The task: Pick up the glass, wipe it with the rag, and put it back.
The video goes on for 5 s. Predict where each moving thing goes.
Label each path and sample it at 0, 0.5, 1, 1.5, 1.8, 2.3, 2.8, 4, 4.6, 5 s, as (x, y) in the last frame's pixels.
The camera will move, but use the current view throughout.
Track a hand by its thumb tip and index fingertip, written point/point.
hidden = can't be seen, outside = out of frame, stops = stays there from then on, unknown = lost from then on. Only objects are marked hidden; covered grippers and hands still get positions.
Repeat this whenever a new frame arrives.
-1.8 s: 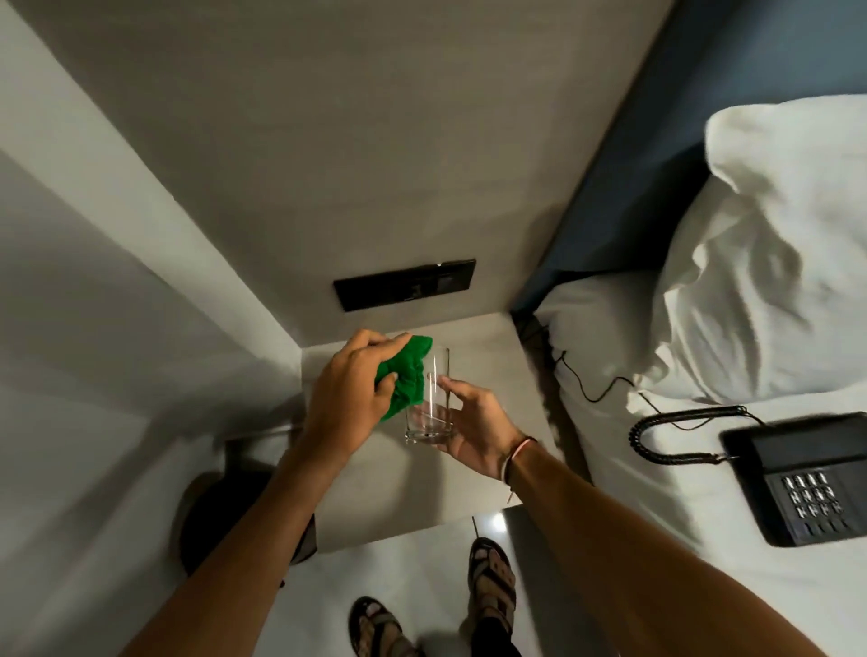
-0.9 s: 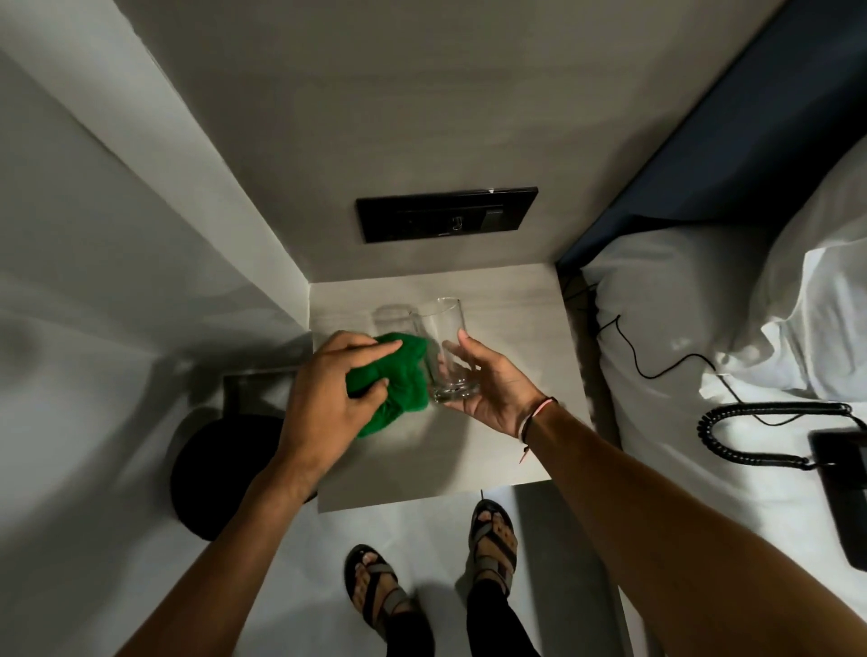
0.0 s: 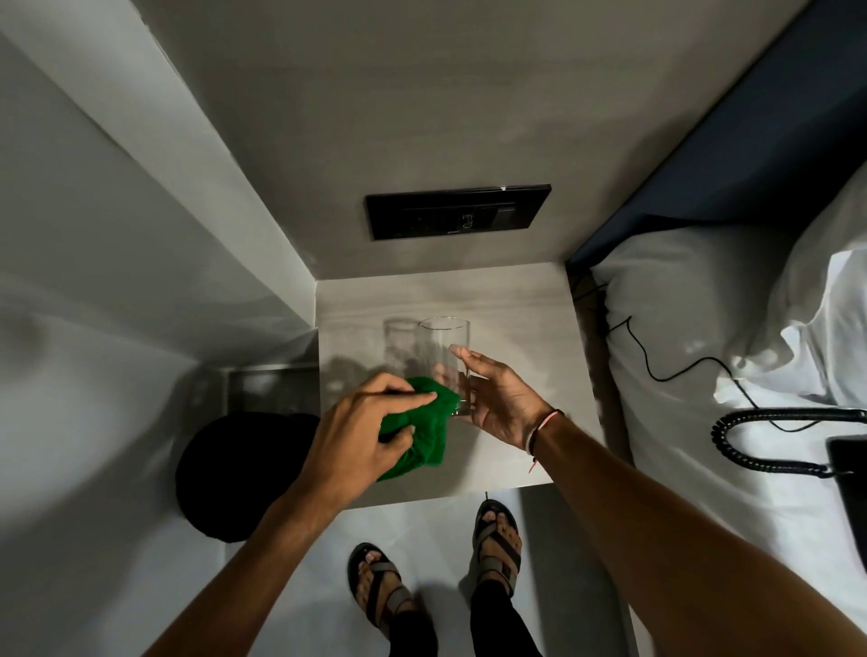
clear drinking glass: (451, 363) (451, 379) (448, 353) (447, 361) (444, 356) (439, 345) (445, 327) (323, 282) stops
green rag: (420, 425) (418, 362) (425, 412) (408, 349) (410, 370) (405, 417) (362, 427) (361, 425) (358, 421) (379, 428)
left hand: (411, 427)/(434, 387) (412, 363)/(426, 321) (422, 420)/(445, 381) (404, 347)/(415, 307) (406, 377)/(424, 339) (400, 426)/(425, 391) (365, 428)/(372, 404) (377, 503)/(380, 455) (362, 472)/(374, 425) (400, 466)/(407, 436)
right hand: (457, 355)/(448, 351) (454, 354)/(436, 355) (453, 342)/(442, 346) (443, 333)/(428, 342) (445, 335)/(428, 333) (443, 333)/(431, 338) (438, 332)/(438, 328) (320, 302)/(319, 255) (450, 319)/(458, 274) (622, 373)/(647, 330)

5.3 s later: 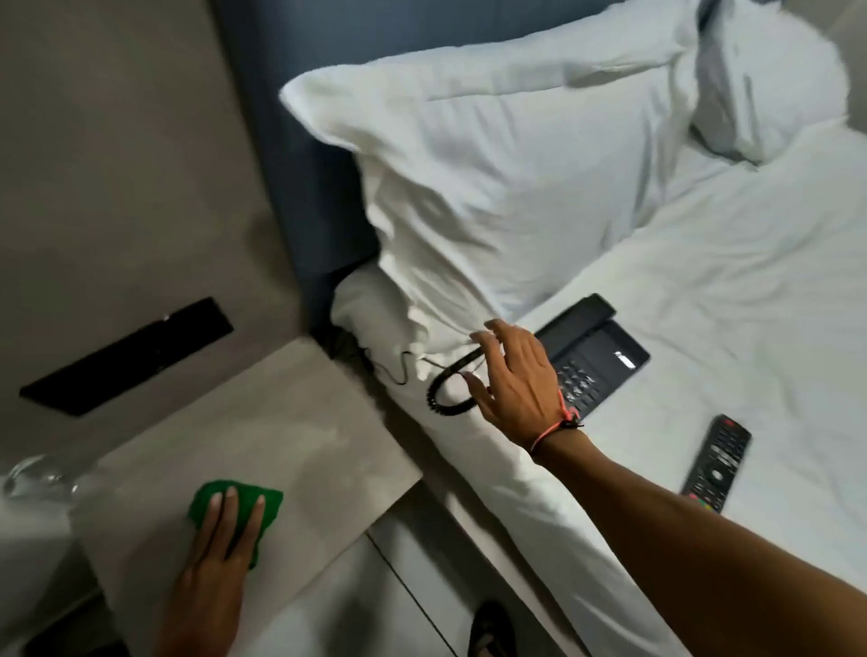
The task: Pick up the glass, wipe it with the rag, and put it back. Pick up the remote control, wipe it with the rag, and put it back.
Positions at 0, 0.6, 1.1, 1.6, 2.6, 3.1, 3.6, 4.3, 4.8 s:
green rag: (237, 512) (444, 388) (548, 347) (503, 319) (27, 489) (144, 471) (165, 457) (143, 410) (131, 388)
black remote control: (717, 465) (717, 465) (725, 486) (667, 414) (156, 404) (134, 411) (158, 407) (177, 423) (175, 442)
left hand: (220, 550)/(257, 475) (390, 481)/(444, 397) (491, 412)/(554, 341) (435, 396)/(509, 307) outside/(28, 462) (151, 584)/(146, 477) (184, 467)/(160, 423) (157, 413)/(133, 392) (144, 399)/(112, 370)
right hand: (470, 374)/(483, 340) (698, 490)/(757, 499) (685, 488)/(738, 492) (673, 380)/(638, 415) (158, 396)/(132, 420) (139, 418)/(115, 442) (180, 423)/(155, 446) (189, 421)/(160, 438) (161, 421)/(153, 442)

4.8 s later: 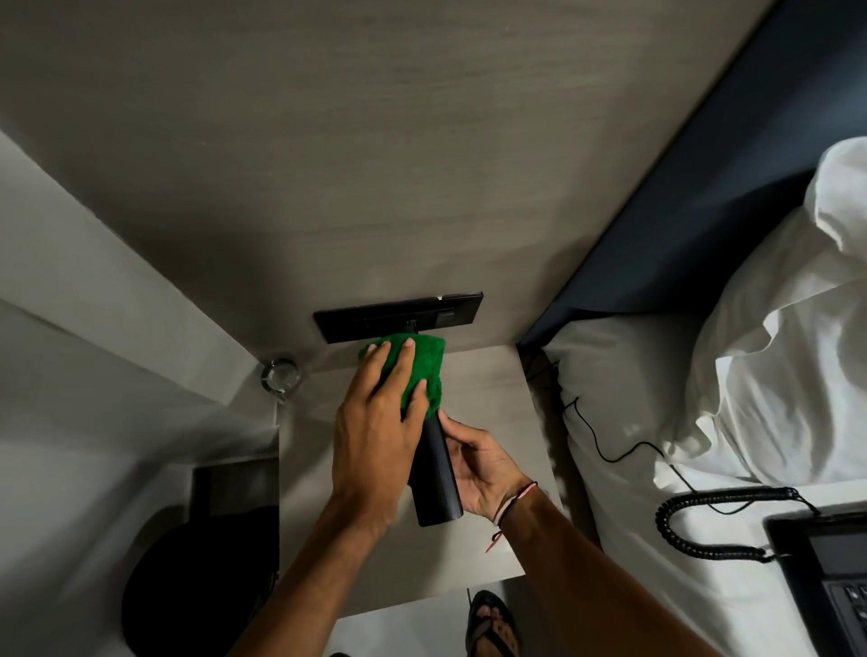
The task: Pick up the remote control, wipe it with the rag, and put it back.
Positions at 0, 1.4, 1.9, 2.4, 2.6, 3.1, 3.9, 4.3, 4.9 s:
green rag: (410, 370) (415, 468) (417, 453) (421, 438) (418, 429) (418, 405) (322, 396) (236, 520) (231, 539)
black remote control: (431, 447) (419, 413) (415, 406) (415, 394) (416, 422) (435, 481) (449, 498) (381, 484) (363, 484)
left hand: (417, 387)/(402, 345) (428, 536)/(427, 477) (427, 497)/(425, 440) (422, 450)/(417, 410) (417, 429)/(410, 391) (411, 393)/(402, 362) (321, 426)/(312, 395) (222, 547)/(210, 519) (218, 560)/(212, 529)
right hand: (431, 424)/(402, 425) (430, 420)/(408, 405) (427, 433)/(406, 411) (430, 433)/(409, 417) (432, 434)/(413, 411) (437, 455)/(415, 431) (442, 480)/(430, 480) (375, 479)/(379, 467) (358, 484)/(371, 463)

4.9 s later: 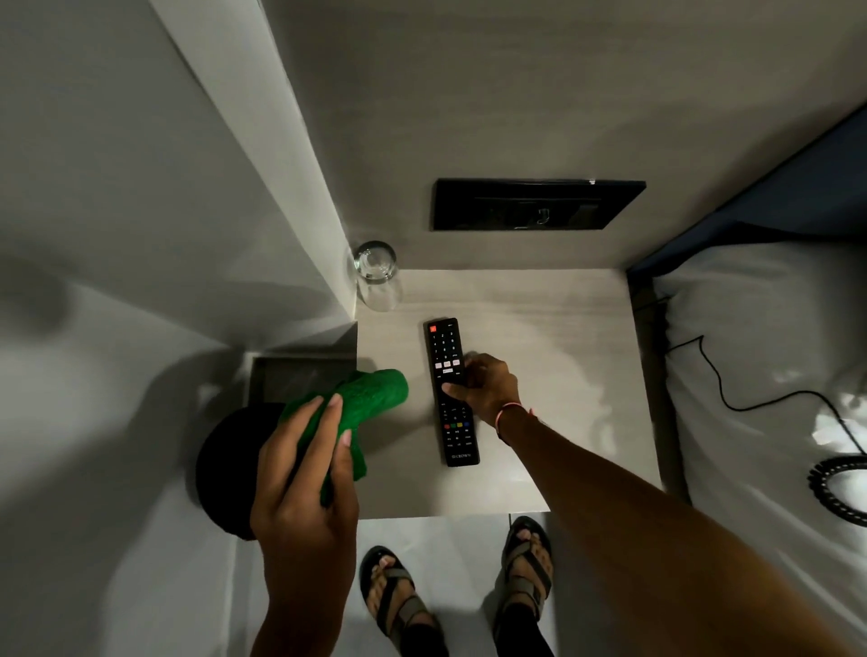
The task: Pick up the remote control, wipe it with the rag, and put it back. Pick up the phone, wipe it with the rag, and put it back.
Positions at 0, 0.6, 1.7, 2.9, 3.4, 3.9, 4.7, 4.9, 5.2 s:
green rag: (344, 417) (392, 409) (393, 418) (426, 412) stops
black corded telephone: outside outside outside outside outside outside (683, 466) (624, 433) (596, 395)
left hand: (334, 436)/(326, 403) (386, 434)/(382, 396) (399, 471)/(393, 443) outside outside outside (705, 471)/(641, 432) (641, 439)/(577, 401) (595, 382)/(546, 356)
right hand: (444, 391)/(458, 372) (430, 335)/(406, 398) (397, 367)/(401, 326) outside outside outside (806, 431)/(778, 439) (701, 387)/(689, 381) (640, 351)/(636, 354)

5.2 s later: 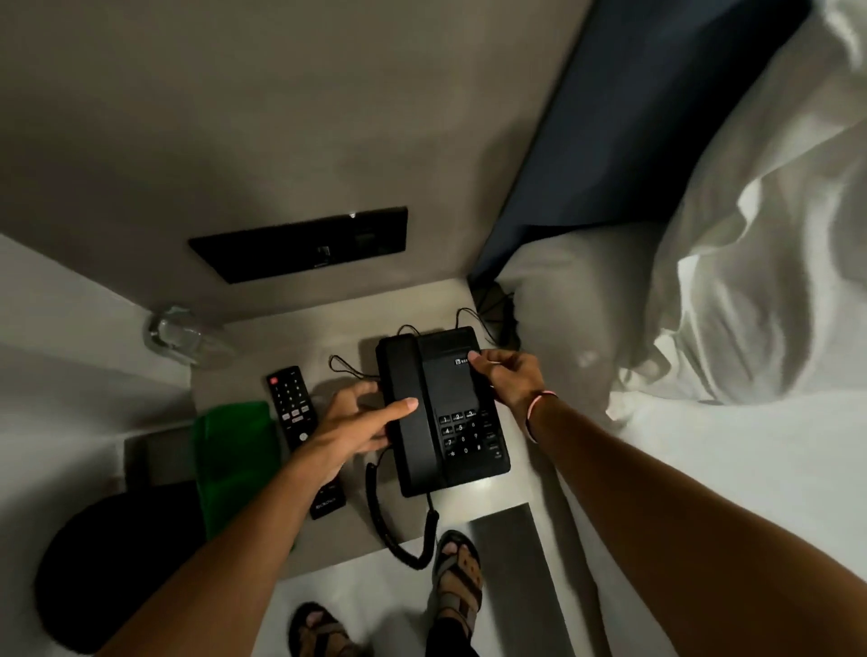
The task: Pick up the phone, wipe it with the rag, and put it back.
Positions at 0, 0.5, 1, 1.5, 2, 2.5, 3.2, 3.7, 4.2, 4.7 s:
green rag: (237, 463) (237, 463) (237, 463) (237, 463) (222, 493) (199, 501) (355, 425) (453, 365) (448, 366) (453, 383)
black corded telephone: (443, 409) (437, 371) stops
left hand: (415, 403)/(384, 382) (415, 369)/(403, 364) (398, 365)/(381, 362) (213, 474)/(177, 467) (220, 468)/(205, 477) (196, 484)/(196, 473) (338, 409)/(333, 404) (390, 374)/(362, 330) (397, 364)/(379, 321) (397, 366)/(377, 324)
right hand: (468, 359)/(472, 361) (459, 327)/(462, 331) (464, 325)/(472, 324) (341, 396)/(349, 366) (269, 467)/(259, 453) (227, 457)/(243, 424) (391, 385)/(390, 378) (467, 332)/(480, 319) (433, 346)/(437, 305) (440, 369)/(442, 329)

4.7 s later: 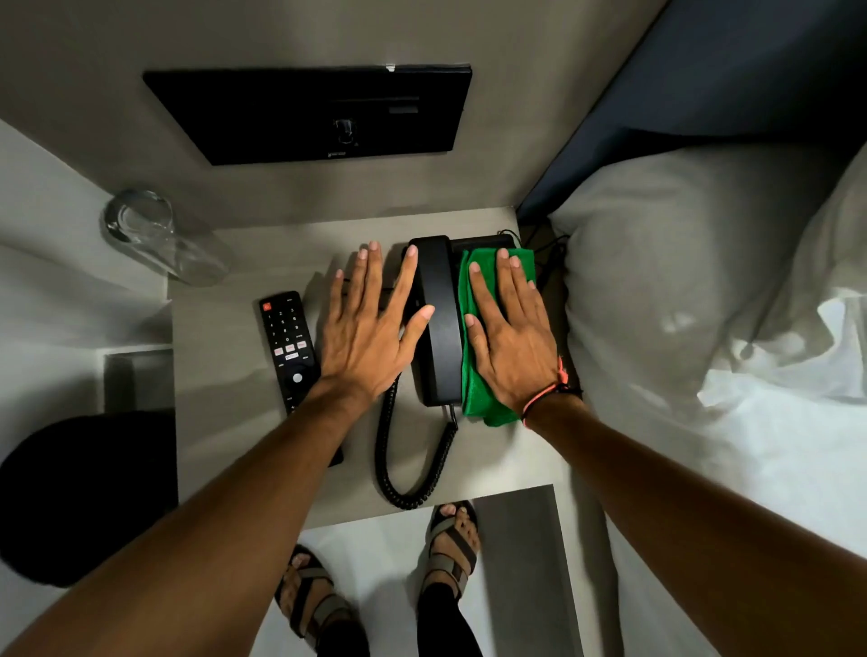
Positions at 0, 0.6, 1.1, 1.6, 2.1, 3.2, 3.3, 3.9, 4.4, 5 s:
green rag: (494, 335) (504, 396) (505, 407) (489, 317) (436, 284) (461, 438) (460, 433) (318, 352) (197, 378) (172, 402)
left hand: (423, 306)/(402, 250) (425, 309)/(400, 251) (425, 310)/(401, 252) (404, 341)/(385, 290) (395, 341)/(384, 291) (400, 335)/(380, 297) (395, 325)/(381, 318) (309, 318)/(321, 306) (184, 414)/(212, 372) (111, 443)/(102, 395)
right hand: (475, 316)/(483, 267) (481, 398)/(493, 344) (476, 436)/(494, 362) (505, 318)/(507, 247) (422, 301)/(417, 234) (470, 482)/(457, 416) (466, 475)/(462, 401) (307, 347)/(376, 286) (206, 306)/(211, 292) (227, 364)/(254, 351)

